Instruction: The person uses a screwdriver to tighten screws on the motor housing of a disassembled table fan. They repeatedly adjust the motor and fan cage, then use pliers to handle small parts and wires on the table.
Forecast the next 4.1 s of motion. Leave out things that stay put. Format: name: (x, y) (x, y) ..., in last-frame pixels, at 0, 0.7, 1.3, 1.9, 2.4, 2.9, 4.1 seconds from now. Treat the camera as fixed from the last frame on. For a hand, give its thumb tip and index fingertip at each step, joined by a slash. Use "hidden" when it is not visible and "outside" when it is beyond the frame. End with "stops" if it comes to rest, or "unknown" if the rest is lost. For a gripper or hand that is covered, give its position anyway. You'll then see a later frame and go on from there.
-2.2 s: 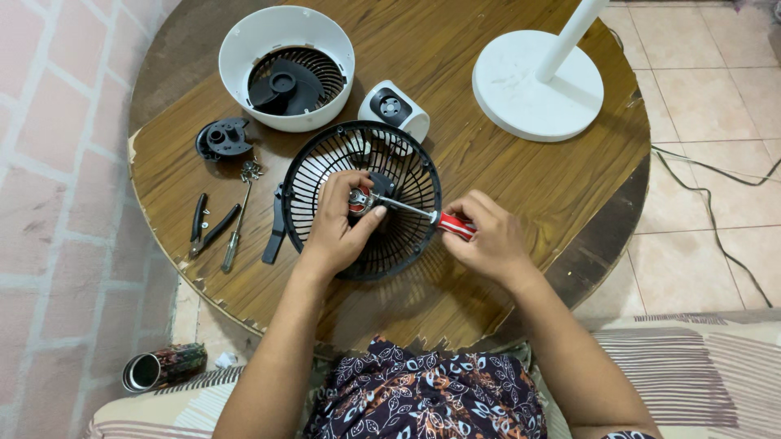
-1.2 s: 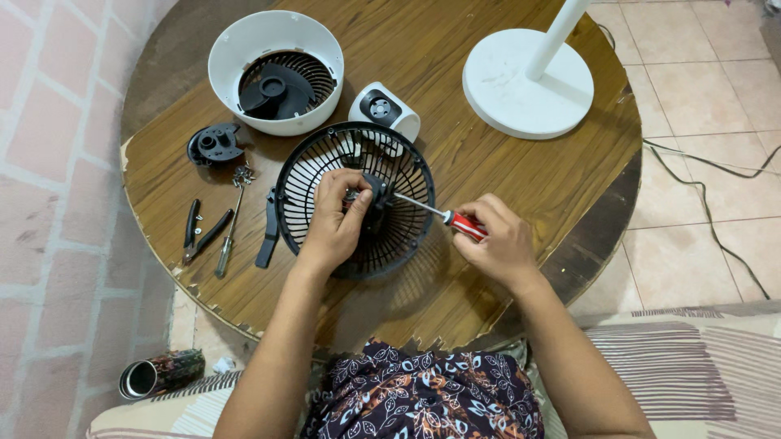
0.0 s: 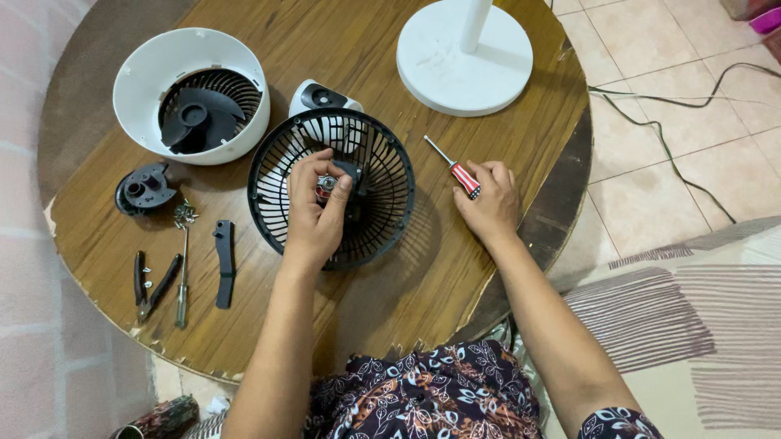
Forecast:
left hand: (347, 180)/(338, 176) (258, 231)/(246, 227) (104, 323)/(104, 313) (109, 306)/(105, 301) (104, 303)/(98, 302) (111, 310)/(100, 307) (321, 220)/(298, 178)
right hand: (457, 190)/(469, 166) (375, 228)/(379, 218) (171, 336)/(166, 327) (160, 322)/(151, 313) (160, 320)/(150, 309) (167, 322)/(157, 316) (354, 210)/(361, 179)

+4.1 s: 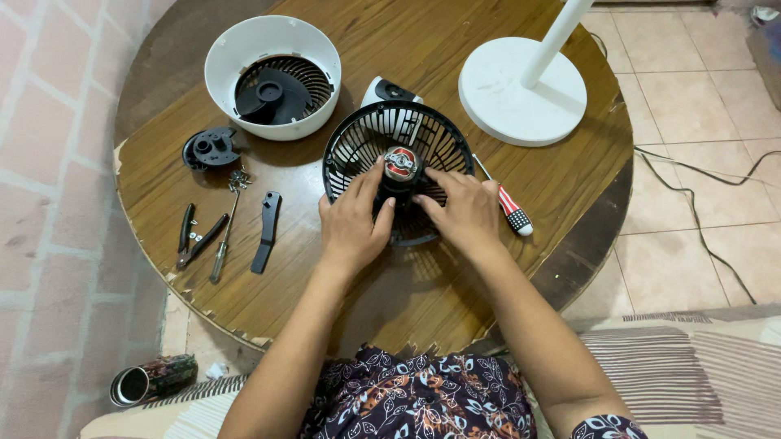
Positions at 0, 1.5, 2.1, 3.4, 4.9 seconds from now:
bent black bracket arm: hidden (361, 240) (235, 236) (252, 215) (261, 225)
left hand: (389, 203)/(378, 159) (357, 258)/(345, 239) (240, 248)/(224, 240) (239, 227)/(236, 221) (370, 217)/(342, 179)
right hand: (418, 201)/(430, 173) (380, 242)/(386, 217) (276, 216)/(277, 217) (264, 234)/(265, 209) (449, 186)/(465, 157)

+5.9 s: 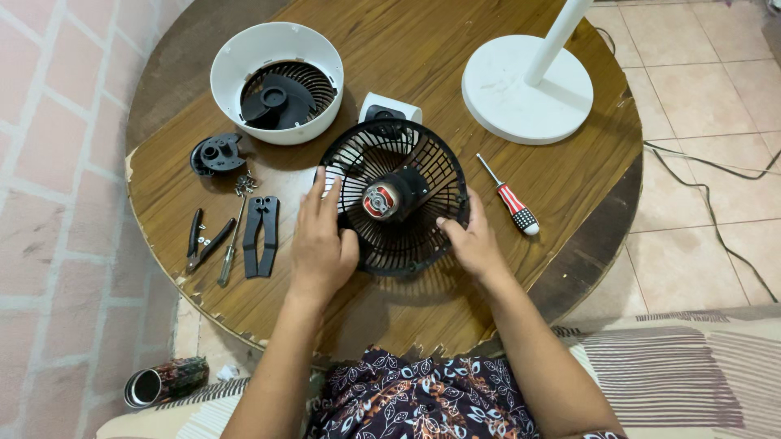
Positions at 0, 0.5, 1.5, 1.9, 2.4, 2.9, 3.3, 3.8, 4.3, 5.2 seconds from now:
flag-patterned screwdriver: (508, 196) (508, 196) (507, 197) (501, 201) (496, 192) (464, 202) (449, 201) (439, 196) (429, 193) (427, 199)
black fan cage with motor: (393, 196) (399, 197) (404, 206) (401, 206) (392, 219) (387, 221) stops
left hand: (342, 229)/(334, 178) (415, 213)/(394, 168) (419, 221)/(411, 187) (423, 210)/(406, 188) (412, 224)/(399, 199) (407, 229)/(394, 204) (409, 230)/(395, 202) (411, 230)/(397, 201) (411, 230)/(398, 201) (418, 221)/(397, 200)
right hand: (443, 222)/(455, 188) (437, 244)/(458, 211) (500, 215)/(516, 201) (498, 219)/(511, 206) (503, 213)/(515, 200) (454, 203)/(480, 178) (433, 203)/(458, 173) (409, 216)/(449, 184) (409, 214)/(429, 175) (424, 213)/(427, 174)

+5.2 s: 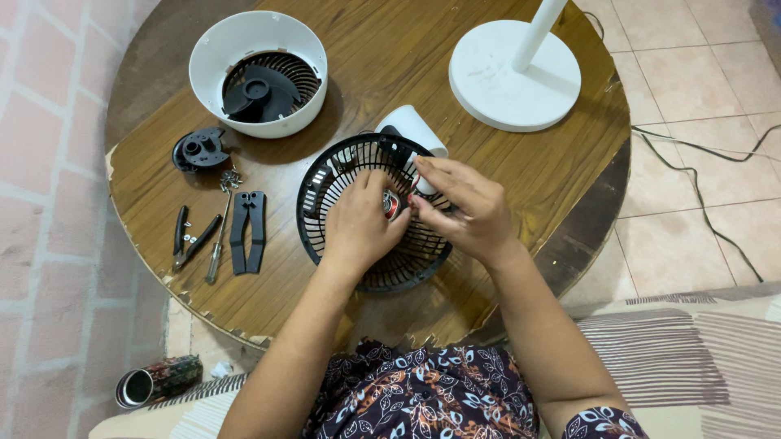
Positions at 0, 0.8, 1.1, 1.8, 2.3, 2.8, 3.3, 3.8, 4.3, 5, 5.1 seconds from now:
left hand: (410, 209)/(388, 188) (406, 210)/(396, 196) (406, 210)/(397, 197) (413, 211)/(401, 197) (410, 211)/(402, 195) (410, 209)/(406, 194) (412, 209)/(407, 194) stops
right hand: (415, 201)/(418, 160) (417, 200)/(417, 158) (419, 203)/(411, 158) (430, 198)/(416, 158) (425, 203)/(418, 157) (411, 199)/(415, 159) (432, 201)/(415, 160) (429, 200)/(424, 160) (420, 202)/(425, 166) (427, 203)/(427, 159) (436, 202)/(429, 158)

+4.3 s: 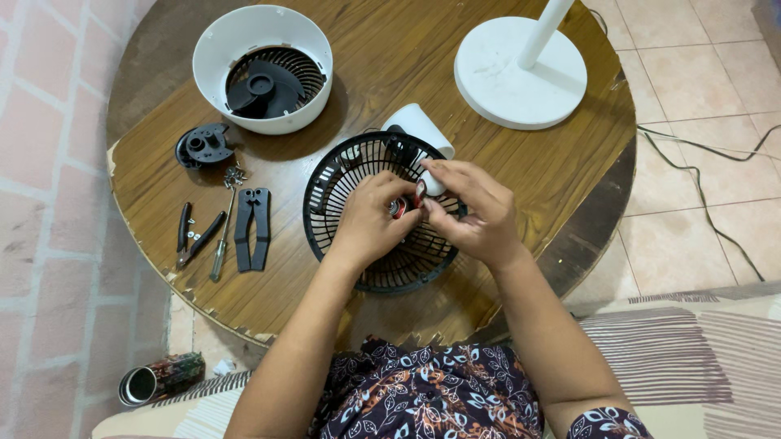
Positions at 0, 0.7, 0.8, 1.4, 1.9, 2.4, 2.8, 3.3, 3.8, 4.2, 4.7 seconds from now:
right hand: (426, 201)/(432, 164) (433, 202)/(434, 157) (442, 200)/(436, 156) (435, 199)/(442, 144) (431, 201)/(437, 153) (440, 205)/(437, 154) (441, 200)/(443, 150) (434, 198)/(442, 152) (424, 202)/(441, 151) (445, 206)/(433, 157) (432, 204)/(440, 151)

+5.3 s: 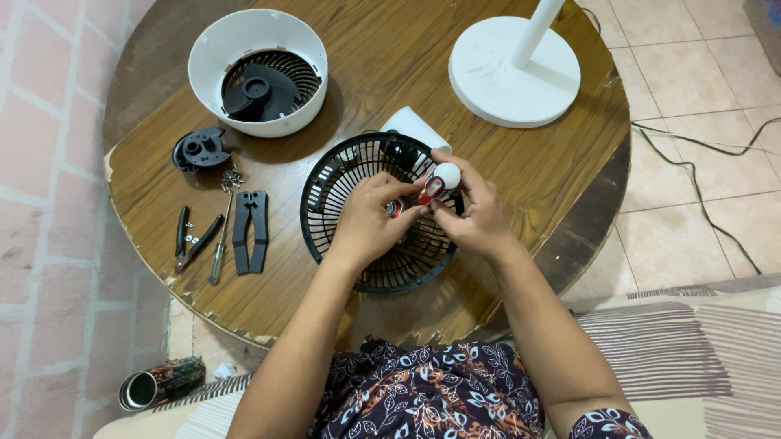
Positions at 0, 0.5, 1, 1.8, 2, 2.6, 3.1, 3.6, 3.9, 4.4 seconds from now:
flag-patterned screwdriver: (436, 185) (435, 184) (436, 187) (433, 185) (434, 182) (431, 185) (436, 181) (468, 178) (493, 180) (487, 183)
left hand: (421, 212)/(417, 189) (421, 211)/(414, 195) (416, 210)/(412, 198) (415, 210)/(410, 196) (415, 208)/(410, 197) (414, 208)/(409, 199) (417, 208)/(409, 200) (415, 199)/(405, 200) (404, 195)/(401, 173) (414, 197)/(409, 193)
right hand: (429, 202)/(433, 153) (421, 202)/(432, 149) (415, 206)/(430, 147) (423, 205)/(433, 145) (422, 205)/(433, 141) (422, 205)/(426, 149) (424, 200)/(434, 145) (458, 187)/(488, 142) (490, 183)/(514, 154) (490, 185)/(504, 161)

